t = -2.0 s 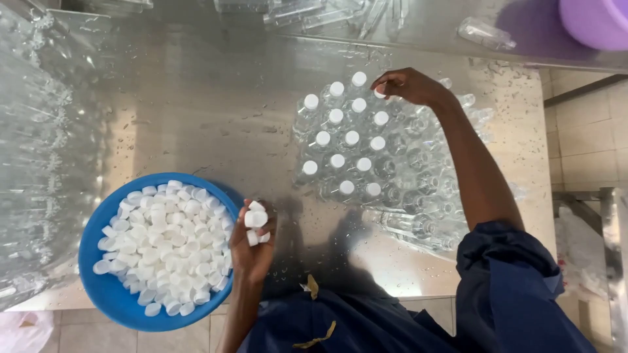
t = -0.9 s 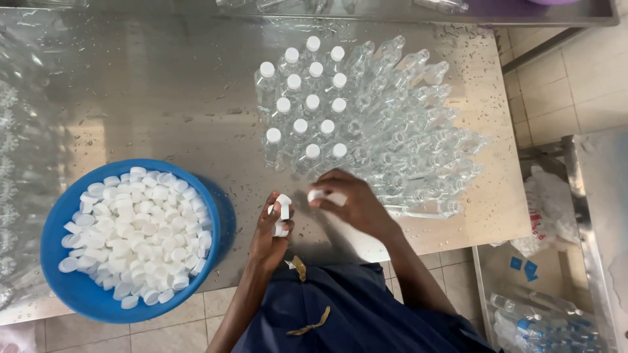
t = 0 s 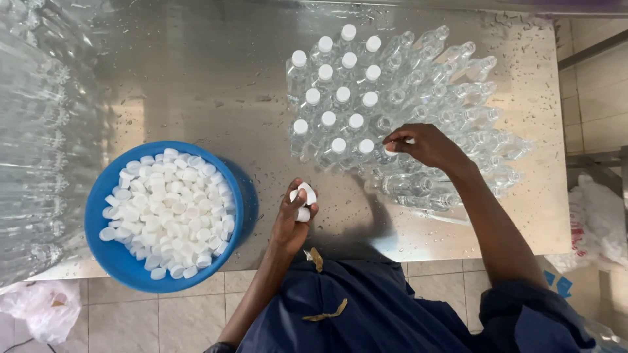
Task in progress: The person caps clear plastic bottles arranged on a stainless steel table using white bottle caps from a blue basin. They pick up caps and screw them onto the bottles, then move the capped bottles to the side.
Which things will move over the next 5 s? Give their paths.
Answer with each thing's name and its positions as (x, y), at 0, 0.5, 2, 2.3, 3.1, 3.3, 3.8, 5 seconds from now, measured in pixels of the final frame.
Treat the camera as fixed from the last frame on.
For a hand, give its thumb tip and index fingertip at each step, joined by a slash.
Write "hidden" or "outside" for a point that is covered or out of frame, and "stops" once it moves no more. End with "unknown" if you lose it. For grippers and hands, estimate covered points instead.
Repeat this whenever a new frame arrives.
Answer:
handful of white bottle caps: (303, 201) (307, 202) (312, 201) (310, 200) (275, 207) (286, 205) (290, 200) (290, 213)
white bottle cap: hidden (329, 193) (387, 121) stops
white bottle cap: hidden hidden (326, 189) (348, 164) (401, 94) stops
left hand: (302, 190)/(301, 183) (316, 188)/(308, 188) (324, 187)/(324, 182) (321, 184)/(327, 182) (271, 187)/(286, 187) (282, 185)/(297, 186) (284, 180)/(302, 183) (295, 190)/(308, 177)
right hand: (384, 147)/(387, 142) (325, 201)/(324, 183) (332, 198)/(326, 169) (350, 177)/(341, 155) (394, 97)/(396, 88) (392, 98)/(391, 91) (395, 97)/(392, 95) (395, 65)/(398, 46)

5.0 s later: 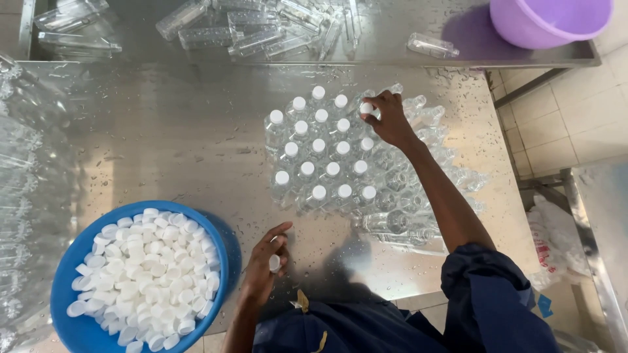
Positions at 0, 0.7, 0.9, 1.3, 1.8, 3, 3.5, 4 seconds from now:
handful of white bottle caps: (275, 262) (273, 248) (280, 248) (291, 250) (282, 253) (287, 257) (314, 266) (308, 268)
white bottle cap: hidden hidden hidden (296, 229) (368, 105) (367, 95) stops
white bottle cap: hidden hidden hidden hidden hidden (297, 235) (335, 237) (392, 196)
left hand: (279, 238)/(290, 224) (274, 234)/(288, 220) (280, 230)/(295, 216) (288, 227)/(298, 219) (272, 225)/(289, 232) (291, 234)/(291, 239) (319, 234)/(324, 237) (311, 267)/(304, 242)
right hand: (361, 116)/(362, 101) (359, 112)/(356, 113) (360, 112)/(358, 111) (305, 228)/(298, 199) (365, 112)/(365, 91) (363, 96)/(360, 84) (329, 247)/(326, 226) (386, 198)/(383, 189)

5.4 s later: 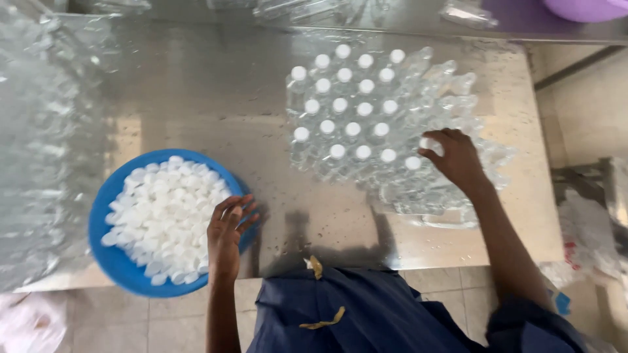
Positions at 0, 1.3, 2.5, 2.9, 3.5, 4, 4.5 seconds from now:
handful of white bottle caps: hidden (142, 240) (207, 225) (250, 216) (292, 213) (313, 223) (326, 228)
white bottle cap: hidden hidden hidden hidden hidden (320, 199) (352, 172)
left hand: (238, 209)/(241, 198) (124, 227)/(117, 223) (200, 211)/(198, 194) (242, 201)/(246, 195) (289, 195)/(300, 189) (313, 197)/(327, 195) (332, 202)/(346, 200)
right hand: (420, 151)/(424, 136) (446, 137)/(446, 126) (396, 133)/(401, 115) (406, 130)/(407, 121) (406, 126)/(406, 123) (408, 130)/(412, 119) (355, 177)/(352, 163)

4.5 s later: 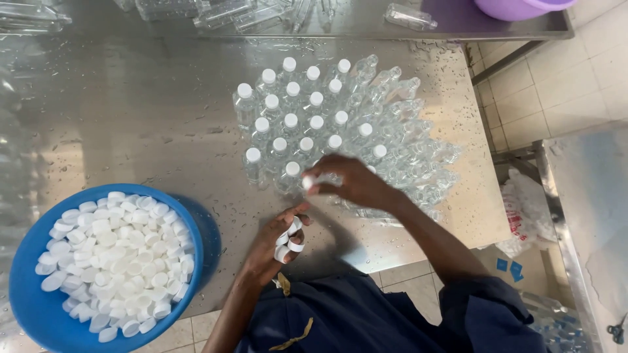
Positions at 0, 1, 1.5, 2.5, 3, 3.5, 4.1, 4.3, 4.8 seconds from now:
handful of white bottle caps: (289, 241) (262, 233) (274, 237) (256, 234) (262, 224) (272, 219) (281, 224) (272, 225) (251, 223)
white bottle cap: (309, 182) (360, 100) stops
white bottle cap: hidden hidden (280, 220) (367, 73) (367, 80) (367, 81) (364, 76) stops
white bottle cap: hidden hidden hidden hidden hidden (270, 201) (316, 190) (362, 94) (372, 60)
white bottle cap: hidden hidden hidden hidden hidden hidden hidden (275, 208) (251, 206)
left hand: (292, 215)/(307, 210) (259, 212)/(267, 209) (268, 211)/(282, 206) (248, 210)/(262, 200) (257, 199)/(269, 193) (257, 195)/(271, 203) (275, 197)/(287, 203) (263, 202)/(275, 205) (239, 203)/(253, 201)
right hand: (312, 188)/(308, 173) (361, 100)/(357, 96) (328, 155)/(325, 135) (361, 74)/(361, 69) (365, 81)/(359, 81) (359, 85)/(366, 66) (312, 199)/(305, 185) (359, 99)/(358, 85) (368, 63)/(365, 61)

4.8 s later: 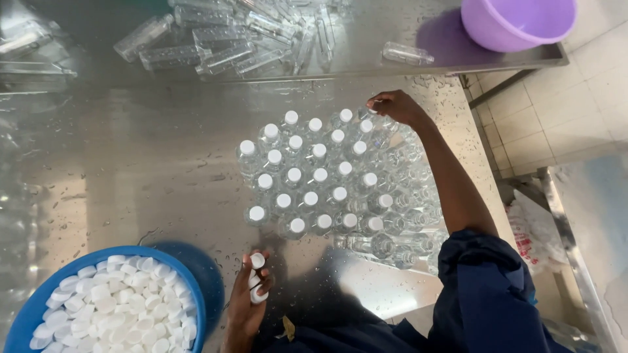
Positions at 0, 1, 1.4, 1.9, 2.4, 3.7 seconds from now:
handful of white bottle caps: (257, 279) (301, 291) (313, 301) (298, 308) (313, 309) (312, 320)
white bottle cap: (257, 260) (306, 277) (367, 267) (393, 239) (387, 235) (391, 245)
left hand: (245, 259)/(259, 254) (319, 274)/(310, 264) (332, 281)/(331, 272) (301, 284)/(302, 281) (317, 285)/(321, 288) (325, 291)/(331, 271)
right hand: (369, 106)/(367, 104) (314, 295)/(307, 276) (365, 278)/(363, 255) (390, 242)/(385, 231) (387, 235)/(378, 231) (397, 215)/(394, 205)

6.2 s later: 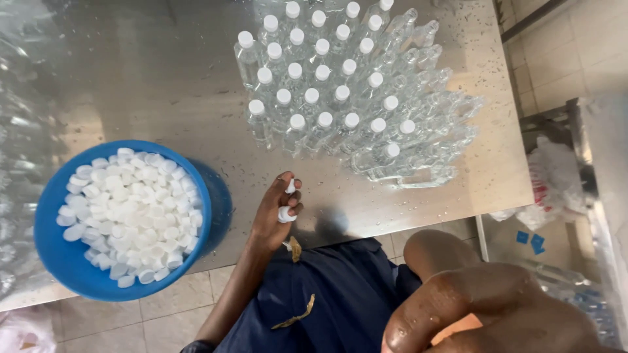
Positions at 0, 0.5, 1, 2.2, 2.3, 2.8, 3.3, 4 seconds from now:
handful of white bottle caps: (289, 203) (293, 204) (311, 221) (291, 189) (296, 185) (312, 189) (294, 175) (280, 173)
white bottle cap: hidden hidden (322, 203) (402, 83) stops
white bottle cap: hidden hidden hidden (289, 180) (293, 176) (321, 170) (392, 59) (402, 67)
left hand: (286, 180)/(293, 180) (292, 178)/(296, 178) (334, 202)/(327, 199) (280, 168)/(296, 173) (285, 168)/(302, 162) (320, 164)/(328, 167) (299, 178)/(300, 159) (274, 163)/(274, 159)

